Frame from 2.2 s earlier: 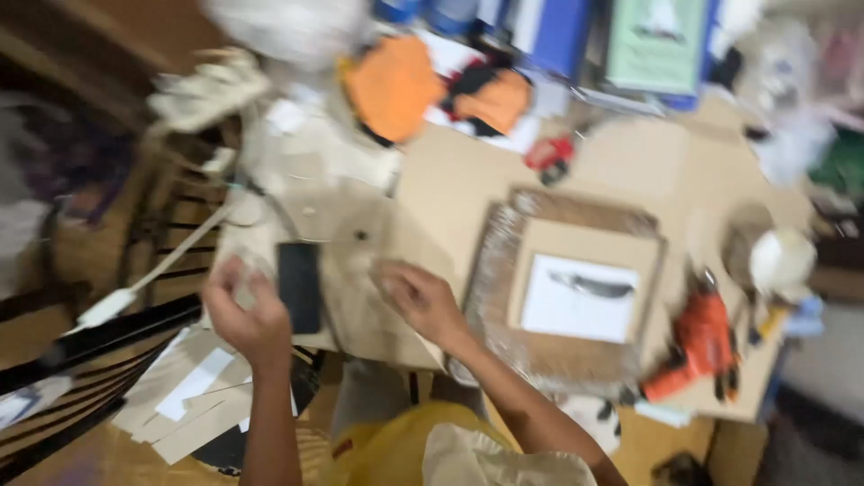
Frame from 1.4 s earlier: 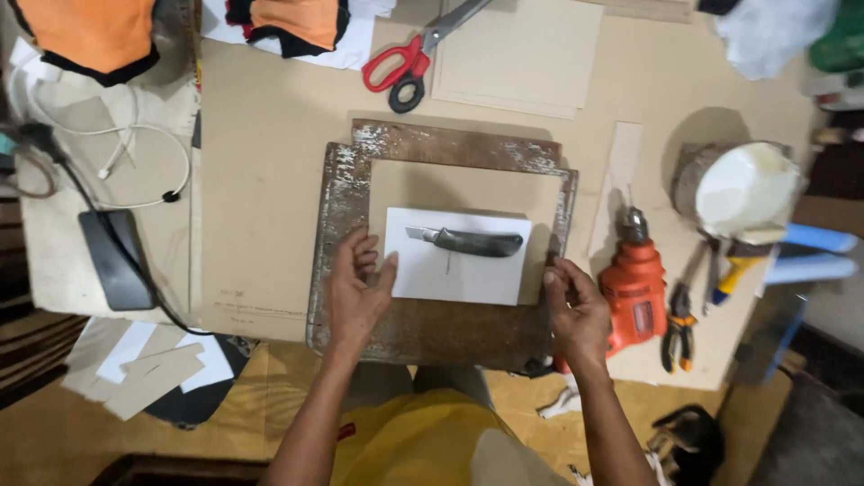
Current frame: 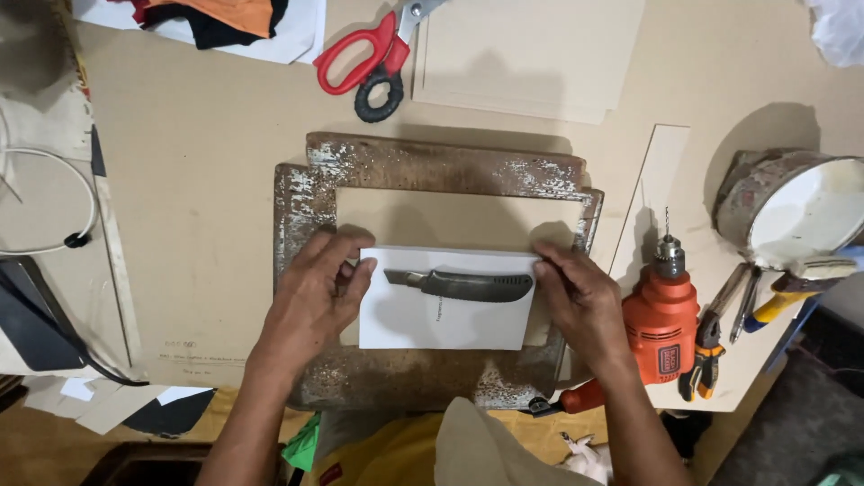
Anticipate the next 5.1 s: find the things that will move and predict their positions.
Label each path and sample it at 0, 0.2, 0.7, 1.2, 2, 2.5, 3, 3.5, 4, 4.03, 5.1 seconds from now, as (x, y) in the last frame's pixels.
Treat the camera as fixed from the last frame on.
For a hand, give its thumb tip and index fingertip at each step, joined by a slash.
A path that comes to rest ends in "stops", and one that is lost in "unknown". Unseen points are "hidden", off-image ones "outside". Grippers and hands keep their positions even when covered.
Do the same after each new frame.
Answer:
dark grey utility knife: (463, 283) (463, 283) (463, 283) (463, 283) (463, 283) (463, 283) (463, 283) (461, 286) (502, 141) (505, 141) (530, 136)
stack of white printed pages: (447, 298) (443, 299) (429, 311) (433, 305) (445, 297) (441, 302) (447, 301) (447, 301) (447, 301) (447, 301) (448, 293)
left hand: (371, 264)/(376, 245) (369, 264)/(370, 242) (358, 336)/(320, 291) (357, 331)/(326, 289) (364, 331)/(339, 285) (491, 344)/(480, 316) (479, 335)/(475, 318) (477, 348)/(459, 340) (479, 349)/(456, 337) (481, 351)/(456, 339) (461, 347)/(454, 327)
right hand: (535, 264)/(533, 247) (533, 261)/(526, 252) (552, 273)/(546, 259) (506, 316)/(543, 295) (520, 299)/(550, 279) (511, 309)/(545, 281) (545, 349)/(545, 337) (498, 311)/(494, 288) (530, 178)/(534, 143) (535, 176)/(544, 139) (474, 366)/(479, 355)

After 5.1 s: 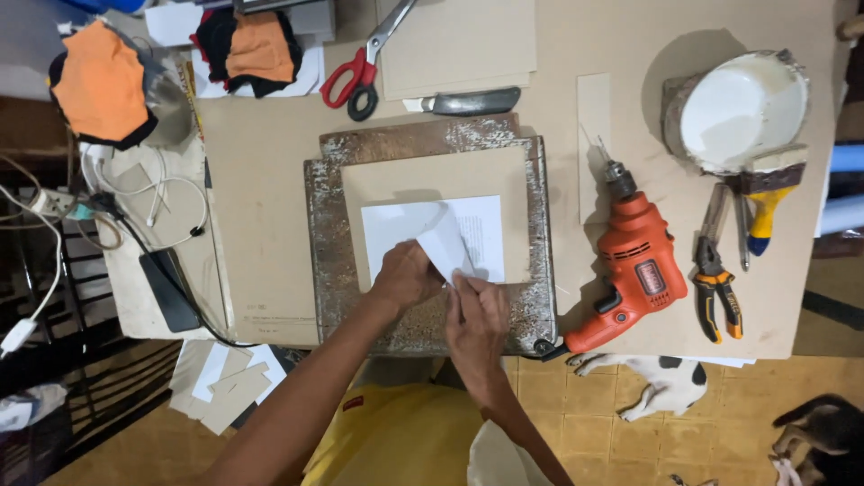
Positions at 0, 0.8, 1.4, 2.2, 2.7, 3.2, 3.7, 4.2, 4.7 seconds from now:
left hand: (446, 280)/(441, 268) (436, 274)/(434, 272) (440, 275)/(435, 274) (442, 271)/(438, 268) (444, 272)/(438, 268) (444, 270)/(438, 267) (443, 272)/(437, 269) (482, 267)/(456, 272) (475, 255)/(449, 266)
right hand: (453, 289)/(453, 277) (455, 289)/(456, 285) (456, 289)/(456, 286) (466, 284)/(471, 276) (456, 285)/(460, 279) (472, 279)/(477, 271) (476, 279)/(481, 270) (457, 289)/(460, 284) (495, 273)/(504, 260)

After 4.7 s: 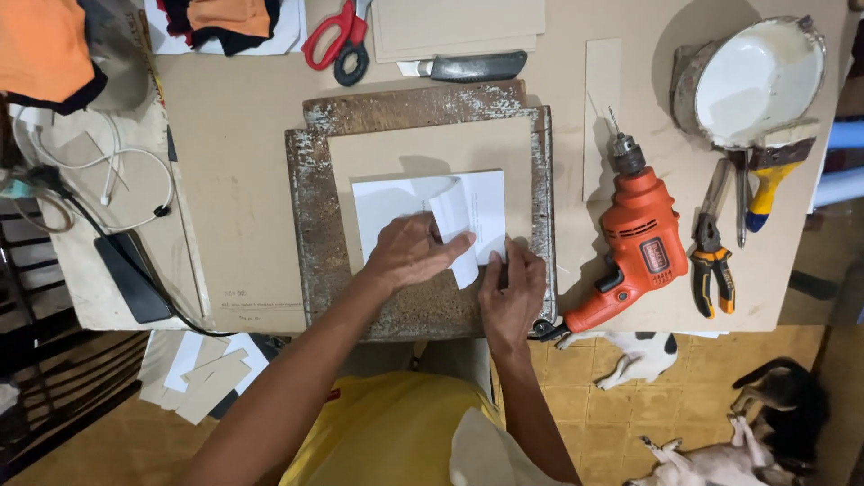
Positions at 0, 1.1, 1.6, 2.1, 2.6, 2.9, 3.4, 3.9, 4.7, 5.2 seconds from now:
right hand: (497, 254)/(507, 240) (474, 267)/(485, 252) (513, 257)/(521, 241) (506, 258)/(510, 245) (479, 265)/(478, 250) (476, 261)/(479, 245) (482, 253)/(481, 241) (503, 250)/(503, 235) (471, 266)/(470, 252) (475, 266)/(481, 249)

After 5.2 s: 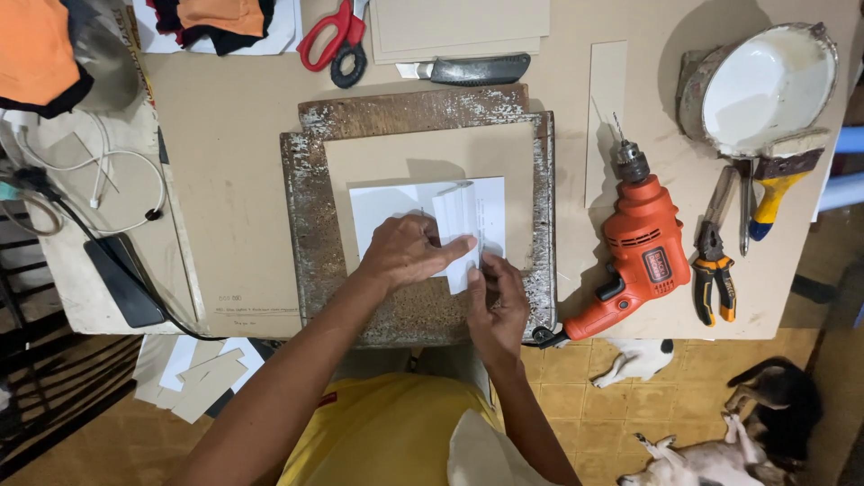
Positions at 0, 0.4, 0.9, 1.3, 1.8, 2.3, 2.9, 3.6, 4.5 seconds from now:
right hand: (475, 273)/(481, 256) (484, 270)/(484, 251) (508, 264)/(511, 241) (509, 262)/(511, 240) (512, 262)/(512, 241) (481, 267)/(483, 246) (476, 267)/(481, 246) (503, 260)/(506, 239) (477, 270)/(482, 249)

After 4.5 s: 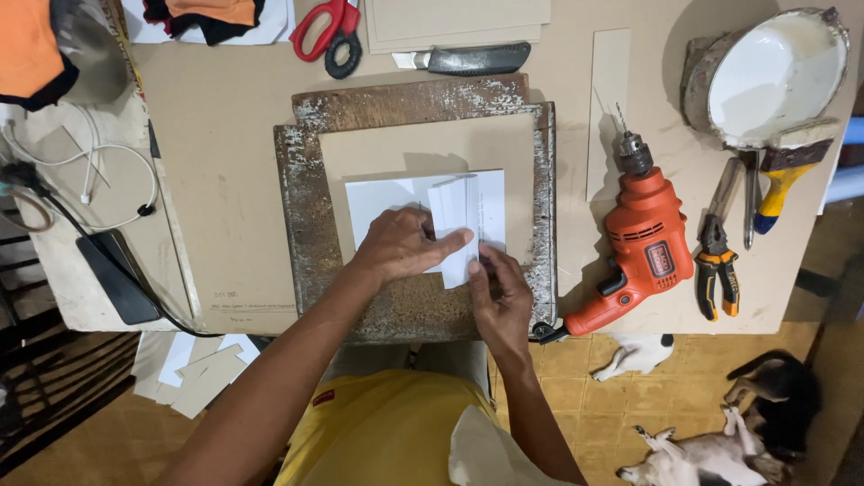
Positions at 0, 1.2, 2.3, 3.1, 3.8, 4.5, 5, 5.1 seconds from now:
left hand: (474, 226)/(434, 240) (474, 226)/(434, 242) (467, 228)/(427, 241) (467, 230)/(429, 243) (470, 229)/(434, 245) (458, 246)/(437, 247) (463, 254)/(431, 245) (462, 253)/(433, 247)
right hand: (476, 265)/(482, 245) (485, 263)/(488, 241) (499, 259)/(504, 244) (481, 274)/(480, 265) (466, 275)/(475, 259) (507, 271)/(521, 252) (620, 284)/(619, 278) (626, 280)/(614, 273)

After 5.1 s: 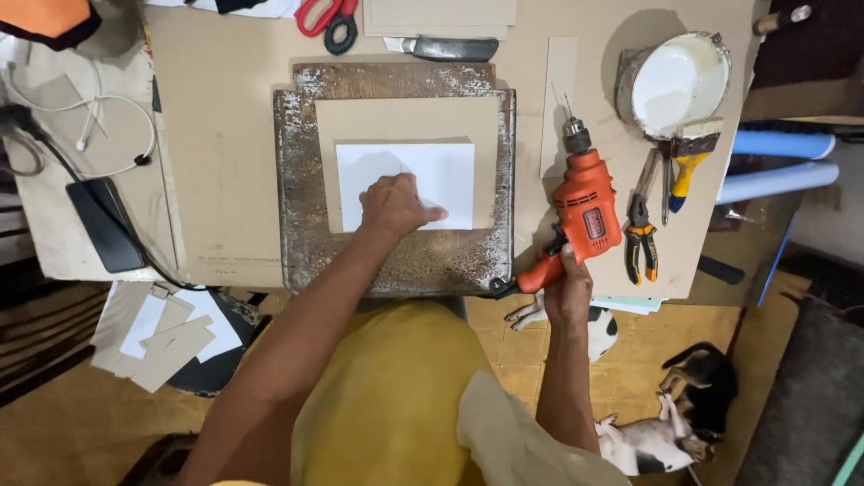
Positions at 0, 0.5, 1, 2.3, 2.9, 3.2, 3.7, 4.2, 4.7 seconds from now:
orange electric drill: (587, 207) (600, 204) (605, 265) (522, 311) (514, 303) (515, 295) (526, 307) (520, 305) (520, 303)
left hand: (438, 208)/(413, 202) (446, 216)/(437, 192) (458, 220)/(439, 187) (462, 222)/(443, 176) stops
right hand: (571, 244)/(563, 240) (593, 232)/(573, 228) (571, 310)/(593, 304) (520, 364)/(556, 341) (521, 360)/(559, 307) (523, 352)/(563, 303) (529, 363)/(568, 325) (523, 362)/(558, 330) (523, 359)/(559, 331)

